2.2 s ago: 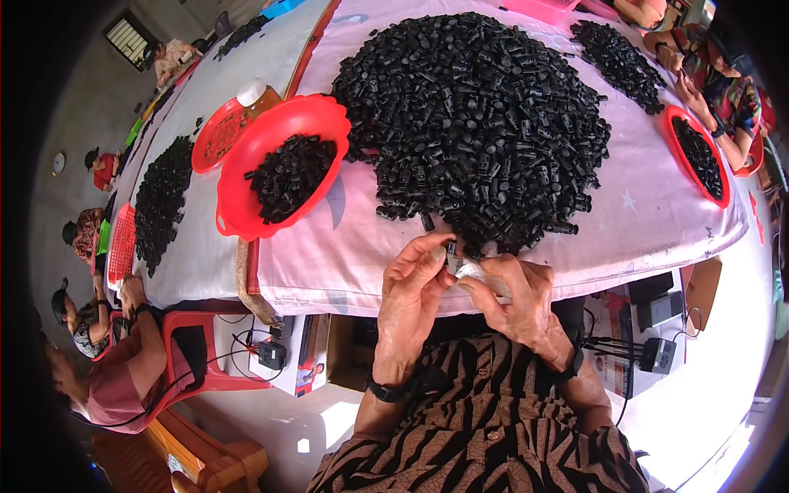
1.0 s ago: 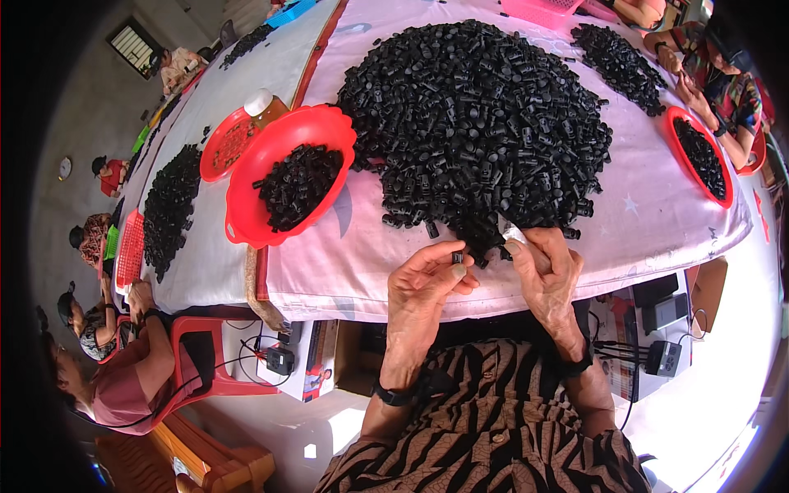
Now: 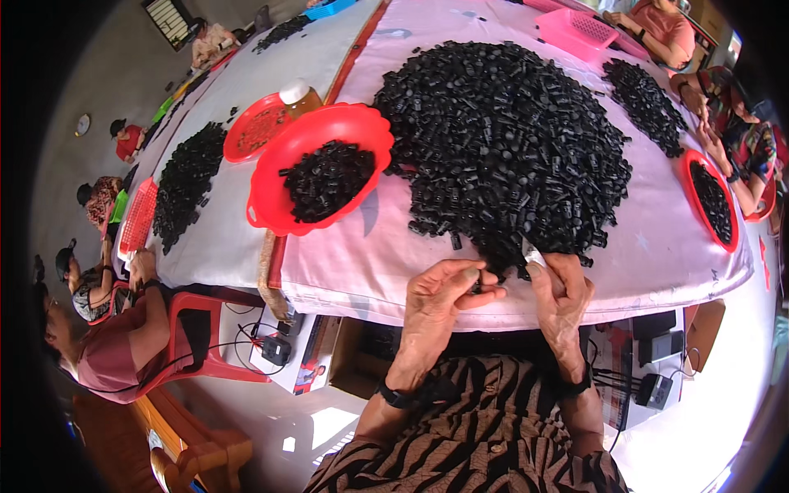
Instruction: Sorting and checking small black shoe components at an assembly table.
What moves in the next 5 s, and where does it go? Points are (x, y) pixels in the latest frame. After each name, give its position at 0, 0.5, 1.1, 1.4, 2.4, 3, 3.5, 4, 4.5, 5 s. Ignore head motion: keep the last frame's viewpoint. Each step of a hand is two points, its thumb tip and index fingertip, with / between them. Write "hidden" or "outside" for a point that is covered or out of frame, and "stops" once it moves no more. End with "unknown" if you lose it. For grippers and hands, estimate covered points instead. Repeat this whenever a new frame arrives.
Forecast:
small knife with white-wrapped handle: (534, 256) (537, 259) (539, 258) (539, 257) (540, 257) (540, 259) (538, 259) (539, 259) (499, 307) (493, 307)
small black plastic shoe component: (477, 282) (380, 230) hidden hidden hidden hidden hidden hidden hidden hidden
small black plastic shoe component: hidden (498, 276) (498, 276) (499, 278) (463, 276) (460, 286) (463, 280) (465, 280) (463, 284) (468, 287)
left hand: (472, 273)/(483, 267) (364, 218)/(374, 212) (497, 279)/(487, 264) (505, 287)/(500, 270) (466, 288)/(466, 267) (450, 273)/(459, 268) (463, 285)/(463, 266) (455, 280)/(464, 263) (450, 282)/(461, 266) (457, 284)/(467, 268)
right hand: (531, 269)/(546, 263) (535, 270)/(547, 265) (535, 268)/(547, 263) (537, 268)/(548, 263) (536, 268)/(550, 265) (536, 269)/(549, 267) (536, 269)/(550, 266) (536, 269)/(549, 265) (491, 320)/(515, 302) (488, 319)/(511, 302)

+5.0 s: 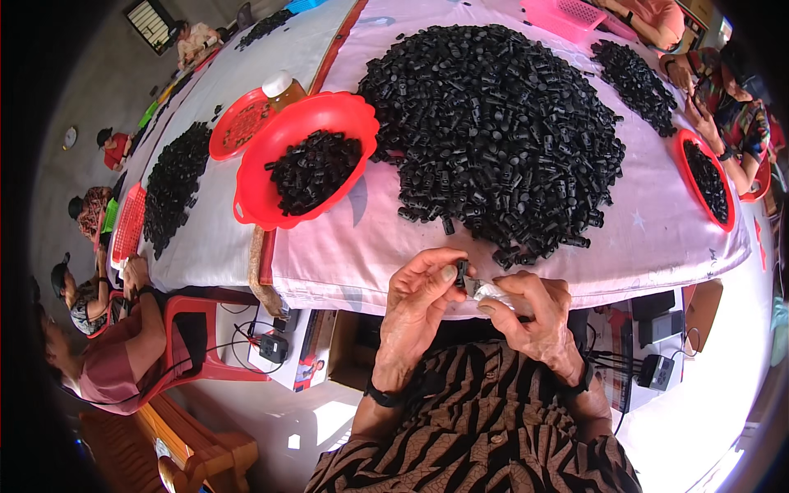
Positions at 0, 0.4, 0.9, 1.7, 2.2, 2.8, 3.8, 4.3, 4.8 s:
small knife with white-wrapped handle: (488, 292) (486, 291) (477, 287) (477, 291) (554, 224) (592, 213) (579, 212) stops
small black plastic shoe component: (448, 226) (448, 226) (448, 226) (448, 226) (448, 226) (448, 226) (448, 226) (446, 225) (441, 243)
left hand: (449, 270)/(459, 252) (447, 268)/(459, 253) (446, 269)/(459, 259) (445, 266)/(456, 254) (443, 270)/(459, 253) (459, 277)/(462, 250) (312, 170)/(305, 166) (447, 237)/(440, 212) (443, 253)/(442, 233)
right hand: (483, 304)/(507, 286) (483, 303)/(505, 287) (475, 301)/(495, 287) (473, 304)/(495, 289) (553, 234)/(563, 235) (594, 221)/(596, 229) (584, 223)/(588, 231) stops

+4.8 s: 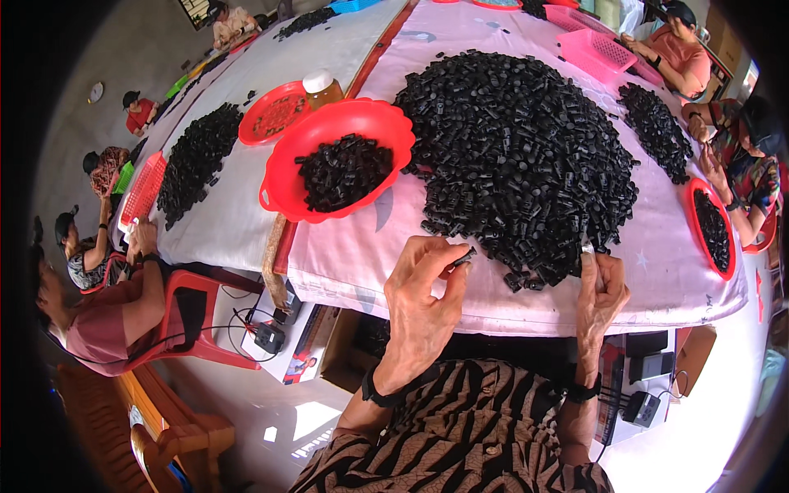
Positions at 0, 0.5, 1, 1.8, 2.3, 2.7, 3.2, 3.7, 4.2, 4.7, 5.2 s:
small knife with white-wrapped handle: (588, 249) (587, 249) (586, 250) (583, 251) (583, 251) (582, 251) (580, 252) (580, 254) (527, 298) (525, 294) (518, 295)
small black plastic shoe component: (464, 258) (466, 255) (454, 254) (475, 269) (478, 276) (471, 277) (476, 283) (475, 280) (470, 291) (478, 282) (479, 284)
left hand: (461, 268)/(464, 249) (459, 266)/(460, 247) (439, 256)/(450, 250) (465, 279)/(473, 267) (465, 275)/(472, 266) (460, 277)/(462, 263) (463, 281)/(475, 269) (471, 287)/(477, 268) (463, 279)/(472, 273) (475, 292)/(483, 270) (471, 283)/(481, 269)
right hand: (588, 257)/(594, 264) (587, 259)/(593, 265) (586, 259)/(592, 265) (583, 259)/(592, 263) (582, 260)/(591, 264) (580, 260)/(590, 265) (578, 261)/(589, 265) (578, 262)/(588, 265) (523, 306)/(542, 296) (521, 305)/(540, 295) (511, 305)/(533, 293)

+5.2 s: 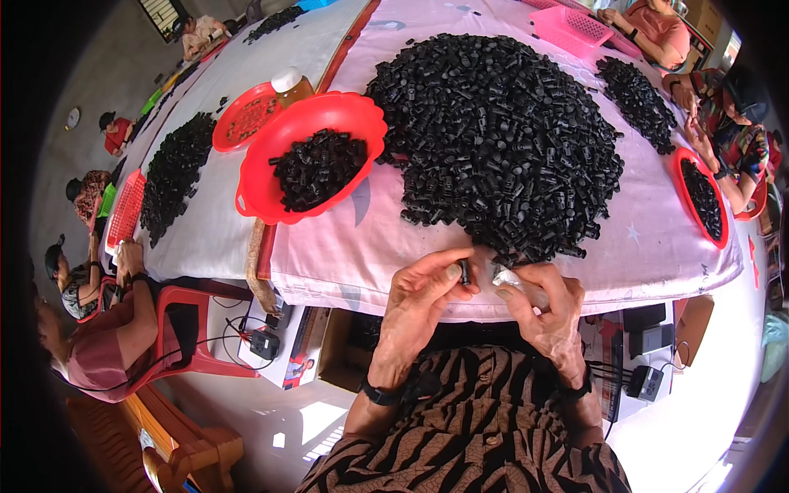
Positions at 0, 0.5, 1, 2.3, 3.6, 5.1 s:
small knife with white-wrapped handle: (507, 279) (489, 294) (487, 295) (484, 285) (482, 287) (559, 252)
right hand: (501, 289)/(522, 276) (486, 306)/(508, 291) (484, 305)/(506, 291) (480, 298)/(502, 289) (478, 300)/(498, 287) (563, 263)/(565, 261)

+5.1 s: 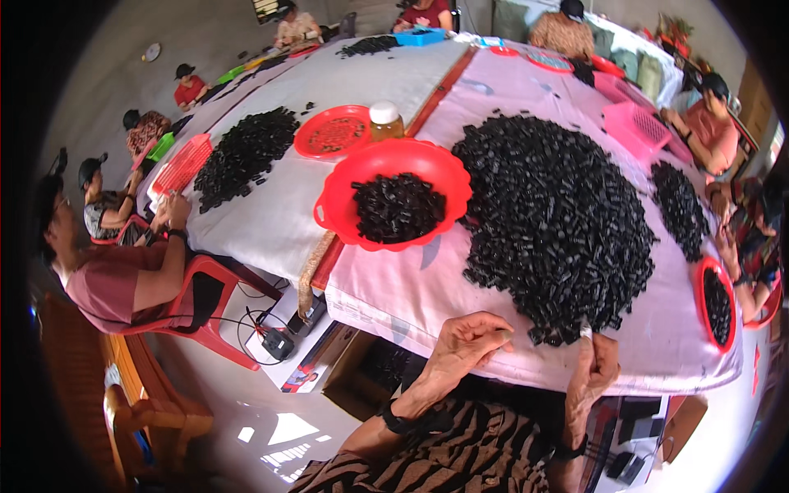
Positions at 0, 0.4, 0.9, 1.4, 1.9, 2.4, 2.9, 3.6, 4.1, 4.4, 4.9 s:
small knife with white-wrapped handle: (586, 332) (621, 317) (621, 317) (619, 315) (620, 316) (615, 315) (614, 316) (609, 317) (603, 315) stops
left hand: (505, 332)/(513, 328) (408, 203)/(401, 197) (589, 489)/(607, 482) outside outside outside outside outside outside outside outside
right hand: (587, 342)/(588, 340) (625, 322)/(619, 329) (623, 320)/(615, 327) (622, 318)/(615, 330) (622, 319)/(616, 329) (618, 322)/(614, 331) (612, 325)/(614, 330) (607, 326)/(610, 331) (602, 323)/(607, 329) (602, 325)/(608, 329) (598, 329)/(604, 330)

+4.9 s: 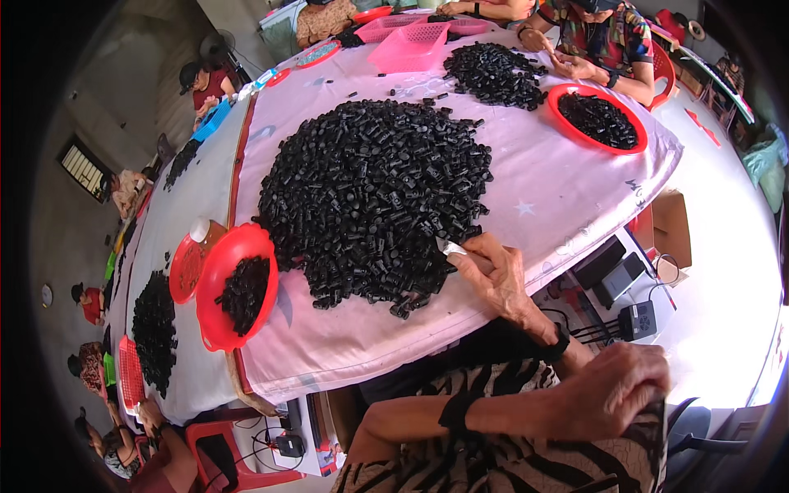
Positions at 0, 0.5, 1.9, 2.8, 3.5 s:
small knife with white-wrapped handle: (452, 249) (458, 245) (470, 235) stops
left hand: (653, 402)/(655, 395) (413, 352)/(417, 340) (367, 323)/(350, 305) (361, 320)/(364, 313) (364, 327)/(370, 305)
right hand: (456, 260)/(469, 253) (460, 254)/(472, 249) (474, 245)/(482, 245) stops

